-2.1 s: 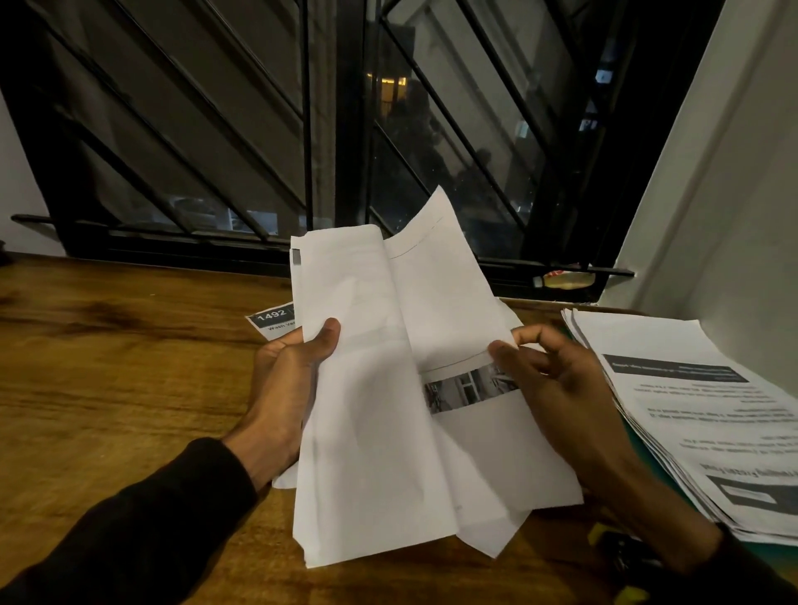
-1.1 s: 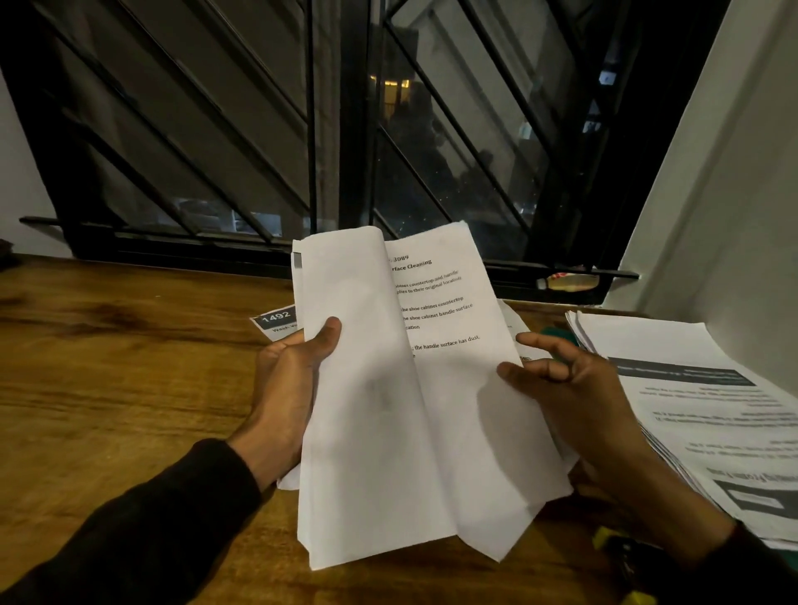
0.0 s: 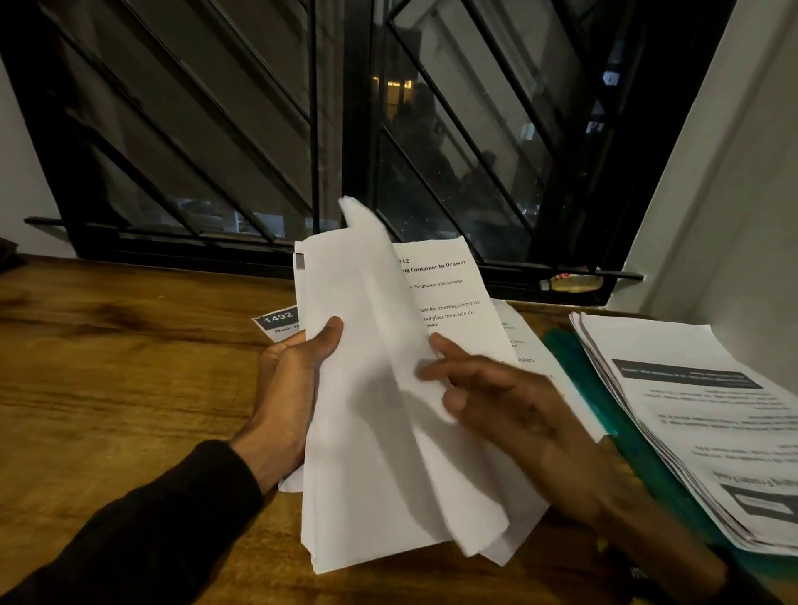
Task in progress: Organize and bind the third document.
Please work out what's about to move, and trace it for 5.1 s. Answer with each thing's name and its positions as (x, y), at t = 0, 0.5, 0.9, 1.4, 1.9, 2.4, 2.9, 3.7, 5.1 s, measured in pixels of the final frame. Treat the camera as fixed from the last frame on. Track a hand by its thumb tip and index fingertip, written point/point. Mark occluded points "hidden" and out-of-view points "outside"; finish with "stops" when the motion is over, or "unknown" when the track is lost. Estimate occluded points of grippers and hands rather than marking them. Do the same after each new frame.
left hand: (340, 325)/(348, 321) (346, 329)/(354, 320) (342, 328)/(348, 317) (339, 328)/(342, 316) (337, 328)/(342, 316) (338, 326)/(342, 316) (346, 323)/(353, 322) (343, 327)/(348, 321) (331, 307)/(356, 313)
right hand: (440, 408)/(421, 378) (475, 368)/(484, 324) (514, 368)/(519, 348) (512, 371)/(519, 355) (514, 366)/(511, 357) (480, 372)/(467, 352) (414, 450)/(396, 374) (511, 362)/(516, 348) (542, 307)/(498, 336)

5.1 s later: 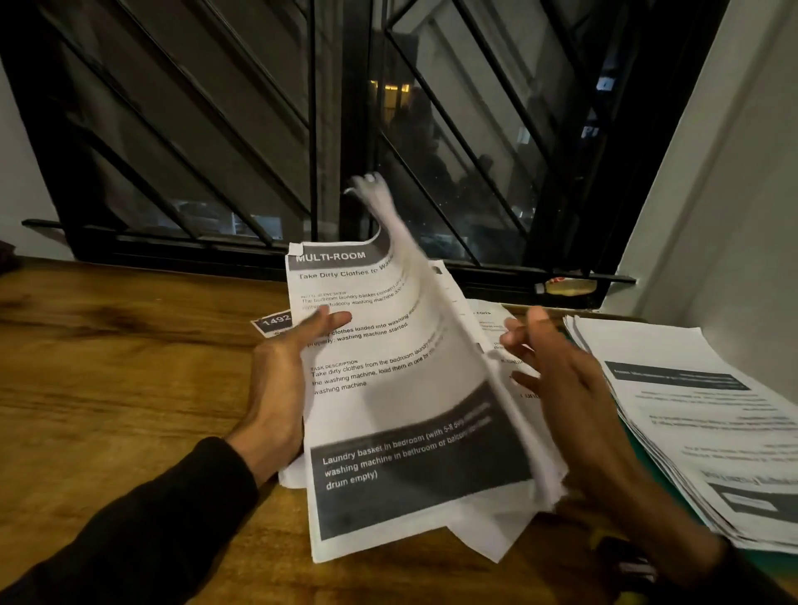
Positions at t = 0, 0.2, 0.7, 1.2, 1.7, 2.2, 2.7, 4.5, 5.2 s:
MULTI-ROOM document stack: (399, 380) (410, 353) (449, 281) (480, 306) (477, 299) (474, 328) (489, 411) (508, 424) (518, 428)
metal stapler with yellow tips: (631, 568) (631, 568) (631, 568) (631, 568) (631, 568) (631, 568) (631, 568) hidden (506, 545)
left hand: (329, 310)/(354, 316) (358, 308)/(369, 285) (384, 287)/(396, 260) (340, 253)/(351, 253) (327, 296)/(349, 295) (342, 338)/(361, 330) (378, 419)/(402, 406) (428, 477)/(440, 410) (445, 502)/(449, 420)
right hand: (534, 311)/(492, 339) (536, 302)/(504, 315) (519, 330)/(525, 311) (565, 208)/(570, 208) (614, 283)/(607, 271) (593, 323)/(589, 310) (589, 381)/(600, 345) unknown

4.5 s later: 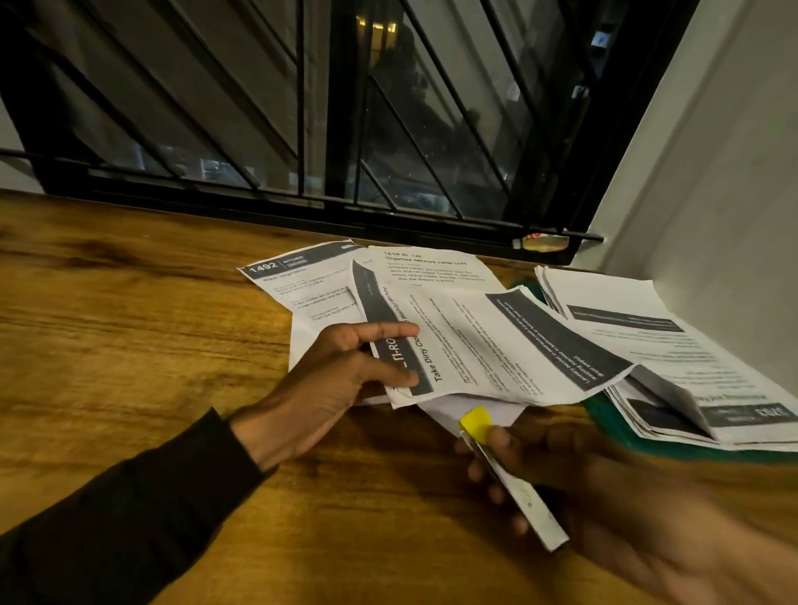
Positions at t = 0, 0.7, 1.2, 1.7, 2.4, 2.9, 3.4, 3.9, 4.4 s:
MULTI-ROOM document stack: (480, 343) (488, 345) (498, 350) (479, 345) (472, 345) (478, 344) (486, 344) stops
metal stapler with yellow tips: hidden (466, 434) (470, 440) (481, 472) (542, 499) (480, 477) (470, 430) (461, 430) (464, 436)
left hand: (412, 384)/(423, 332) (425, 401)/(431, 340) (424, 397)/(435, 347) (396, 373)/(420, 342) (394, 369)/(417, 342) (404, 371)/(424, 336) (416, 388)/(430, 335) (416, 394)/(430, 341) (403, 306)/(436, 343)

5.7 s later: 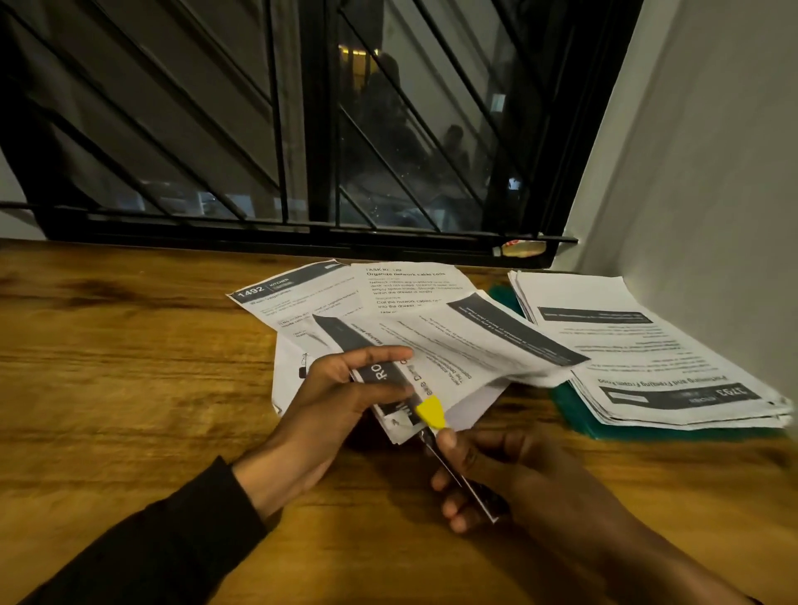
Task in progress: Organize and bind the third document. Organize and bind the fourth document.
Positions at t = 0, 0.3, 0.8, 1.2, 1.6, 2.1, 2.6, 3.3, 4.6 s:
MULTI-ROOM document stack: (443, 353) (434, 354) (433, 354) (429, 356) (416, 308) (404, 202) (388, 208) (375, 223) (629, 256)
metal stapler with yellow tips: (459, 464) (509, 451) (533, 444) (535, 453) stops
left hand: (407, 393)/(415, 354) (408, 390)/(406, 359) (399, 398)/(399, 354) (397, 400)/(402, 351) (366, 292)/(397, 185) (318, 116)/(315, 96) (275, 38)/(284, 25) (261, 34)/(280, 38) (363, 221)/(368, 228)
right hand: (442, 441)/(423, 467) (483, 470)/(486, 455) (513, 467)/(499, 411) (475, 413)/(476, 364) (411, 262)/(439, 189) (478, 147)/(476, 142) (480, 143)/(472, 128) (476, 163)/(468, 148) (779, 240)/(770, 240)

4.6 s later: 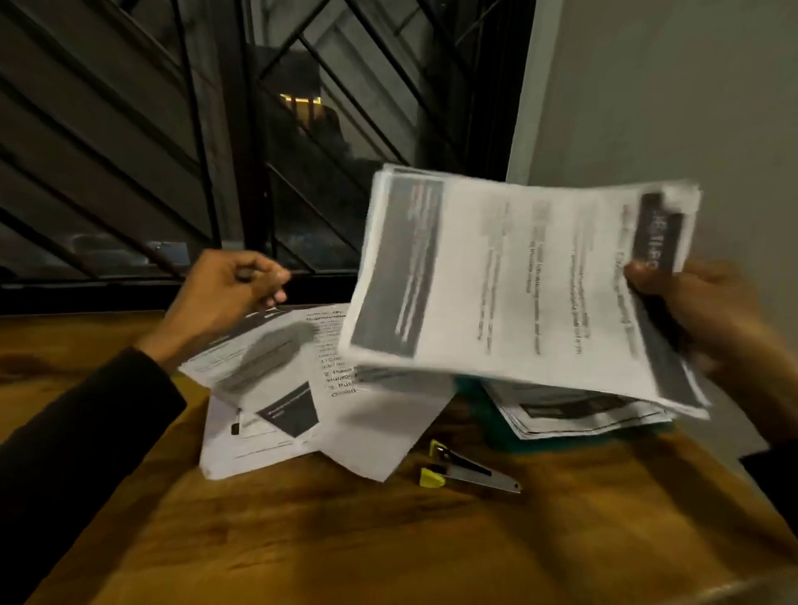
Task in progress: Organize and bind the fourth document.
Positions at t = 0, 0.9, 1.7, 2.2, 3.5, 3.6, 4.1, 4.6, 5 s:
MULTI-ROOM document stack: (524, 287) (547, 358) (455, 362) stops
Task 120 network cable sheet: (349, 349) (349, 349) (349, 349) (323, 361) (279, 357) (303, 359) (344, 384) stops
sheet with dark 1492 header: (262, 368) (262, 368) (262, 368) (262, 368) (262, 368) (262, 368) (256, 364) (267, 357) (281, 354)
paper stack with Wipe Wall Tiles page: hidden hidden hidden hidden hidden hidden hidden (243, 426) (267, 422)
left hand: (284, 277)/(289, 283) (290, 389)/(289, 371) (262, 396)/(280, 381) (262, 368)/(270, 358) (248, 366)/(259, 343) (233, 360)/(242, 335) (222, 370)/(224, 347) (237, 362)/(216, 341) (276, 383)/(257, 367)
right hand: (623, 269)/(617, 269) (612, 393)/(629, 374) (298, 423)/(303, 390) (324, 397)/(303, 373) (369, 355)/(367, 339) (377, 353)/(377, 341) (292, 405)/(302, 357) (246, 471)/(256, 379) (304, 387)/(310, 403)

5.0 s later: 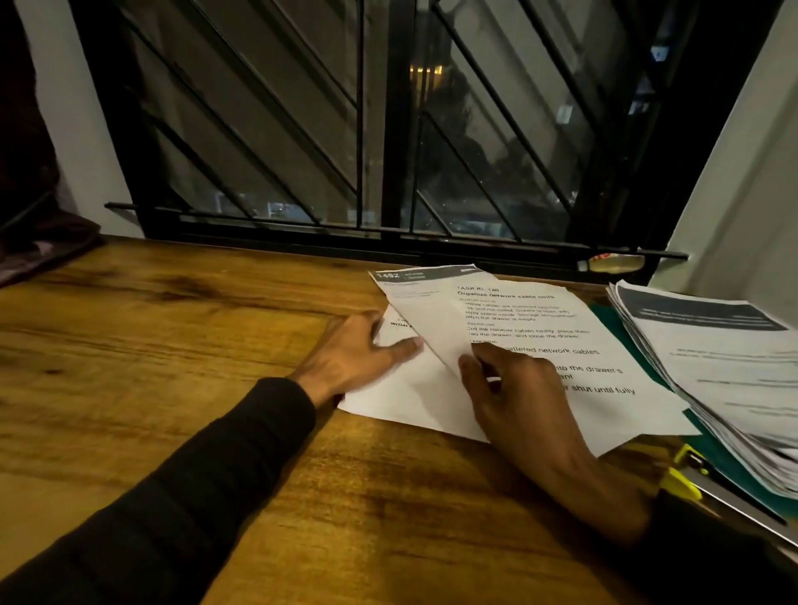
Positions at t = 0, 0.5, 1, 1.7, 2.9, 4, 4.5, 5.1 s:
sheet with dark 1492 header: (434, 314) (474, 317) (501, 305) hidden hidden hidden hidden hidden
paper stack with Wipe Wall Tiles page: (405, 387) (413, 361) (386, 337) (437, 264) (439, 348) (508, 332) (476, 340) (492, 330)
left hand: (423, 346)/(398, 325) (369, 337)/(346, 317) (324, 316)/(321, 315) (354, 289)/(359, 280) (352, 287)/(368, 279) (307, 270)/(322, 274) (340, 296)/(346, 283) (316, 288)/(321, 278)
right hand: (464, 357)/(467, 377) (504, 330)/(511, 357) (531, 320)/(527, 335) (543, 296)/(517, 306) (529, 331)/(531, 322) (609, 314)/(615, 293) (594, 312)/(599, 304) (606, 312)/(606, 299)

